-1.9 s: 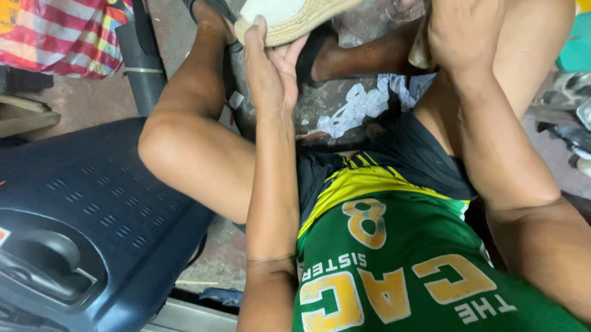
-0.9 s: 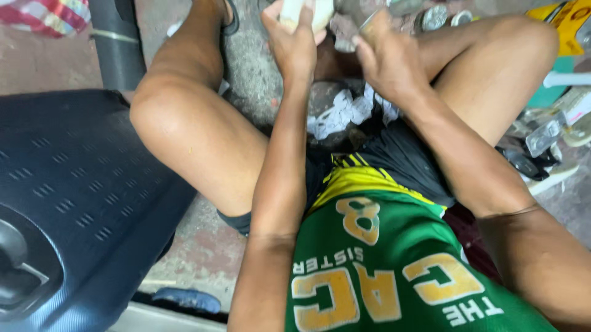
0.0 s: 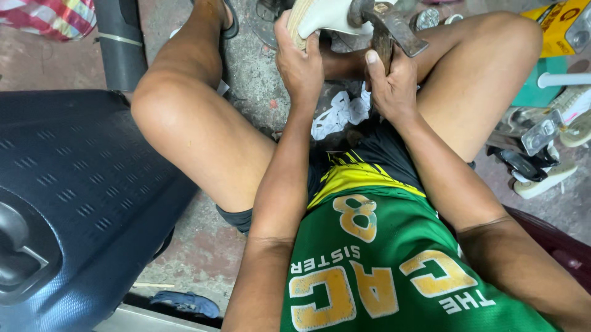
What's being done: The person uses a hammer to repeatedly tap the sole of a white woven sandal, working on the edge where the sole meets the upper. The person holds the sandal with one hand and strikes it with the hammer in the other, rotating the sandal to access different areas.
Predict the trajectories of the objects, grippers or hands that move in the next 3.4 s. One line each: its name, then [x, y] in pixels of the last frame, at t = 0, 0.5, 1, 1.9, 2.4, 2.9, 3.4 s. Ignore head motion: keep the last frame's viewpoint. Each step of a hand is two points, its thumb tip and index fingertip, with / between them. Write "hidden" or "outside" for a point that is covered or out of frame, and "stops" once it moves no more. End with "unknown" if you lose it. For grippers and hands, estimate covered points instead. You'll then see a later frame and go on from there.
white woven wedge sandal: [323, 15] [307, 18] [309, 18] [320, 22] [312, 35] [293, 29] [295, 19]
wooden-handled hammer: [383, 32] [350, 19] [347, 15] [456, 29] [415, 24] [376, 40] [351, 50]
left hand: [314, 34]/[288, 9] [307, 19]/[291, 11] [323, 16]/[321, 16] [290, 38]/[285, 19] [266, 54]/[261, 26] [312, 59]/[299, 32] [280, 15]/[291, 16]
right hand: [370, 51]/[371, 56] [343, 24]/[350, 12] [334, 11]/[343, 15] outside [373, 37]/[402, 11] [342, 46]/[351, 7] [342, 7]/[338, 9]

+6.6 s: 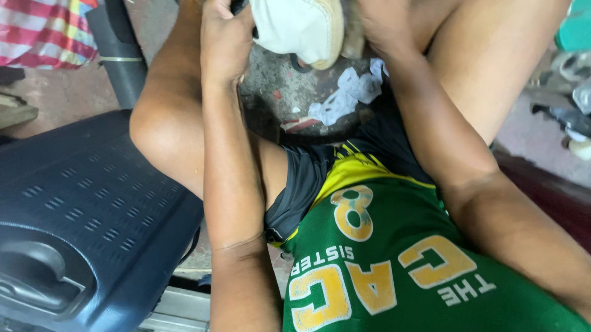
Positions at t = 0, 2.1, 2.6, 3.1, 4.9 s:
white woven wedge sandal: [297, 26] [301, 24] [294, 29] [325, 30] [388, 5]
wooden-handled hammer: [353, 30] [331, 37] [330, 30] [372, 58] hidden
right hand: outside [315, 2]/outside [312, 12]/[313, 18] [359, 2]/[345, 18] outside/[375, 7]

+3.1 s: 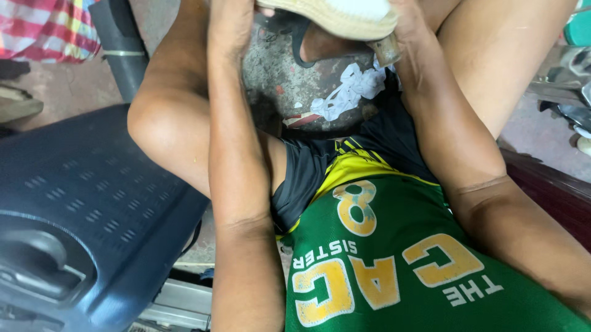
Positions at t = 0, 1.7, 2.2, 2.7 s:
white woven wedge sandal: [337, 15] outside outside [425, 7]
right hand: outside/[359, 2] outside outside outside/[404, 18]

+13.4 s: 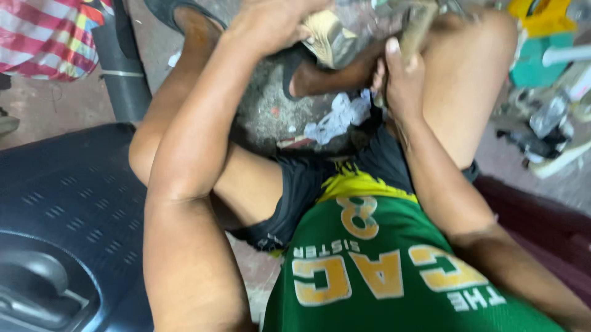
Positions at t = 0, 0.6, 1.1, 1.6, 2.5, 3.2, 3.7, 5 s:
white woven wedge sandal: [325, 35] [350, 75] [360, 112] [359, 129] [323, 108] [330, 113] [259, 44] [290, 55]
wooden-handled hammer: [411, 39] [420, 59] [430, 83] [433, 101] [379, 94] [389, 99] [385, 69] hidden
left hand: [316, 33]/[324, 21] [347, 136]/[354, 116] [373, 214]/[358, 182] [287, 147]/[323, 119] [290, 117]/[316, 111] [302, 126]/[325, 115] [252, 26]/[248, 17] [274, 28]/[291, 31]
right hand: [395, 41]/[386, 62] [403, 62]/[388, 60] [418, 108]/[390, 69] [428, 129]/[387, 64] [371, 80]/[363, 61] [384, 93]/[369, 63] [377, 76]/[374, 71] [374, 52]/[372, 62]

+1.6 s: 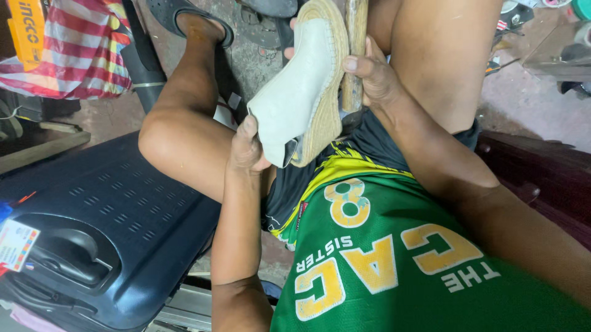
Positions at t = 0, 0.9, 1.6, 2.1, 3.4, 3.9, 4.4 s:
white woven wedge sandal: [303, 85] [279, 76] [279, 77] [235, 39] [267, 42] [259, 37] [260, 46]
wooden-handled hammer: [355, 39] [326, 50] [326, 50] [301, 21] hidden [319, 2] hidden
left hand: [242, 112]/[286, 87] [250, 89]/[283, 82] [255, 92]/[287, 82] [222, 25]/[224, 19] [246, 22]/[266, 21] [240, 17]/[261, 17] [236, 22]/[261, 27]
right hand: [346, 64]/[310, 18] [310, 38]/[304, 24] [315, 45]/[301, 22] [290, 29]/[297, 27] [311, 12]/[317, 23] outside/[319, 12] [329, 16]/[331, 11]

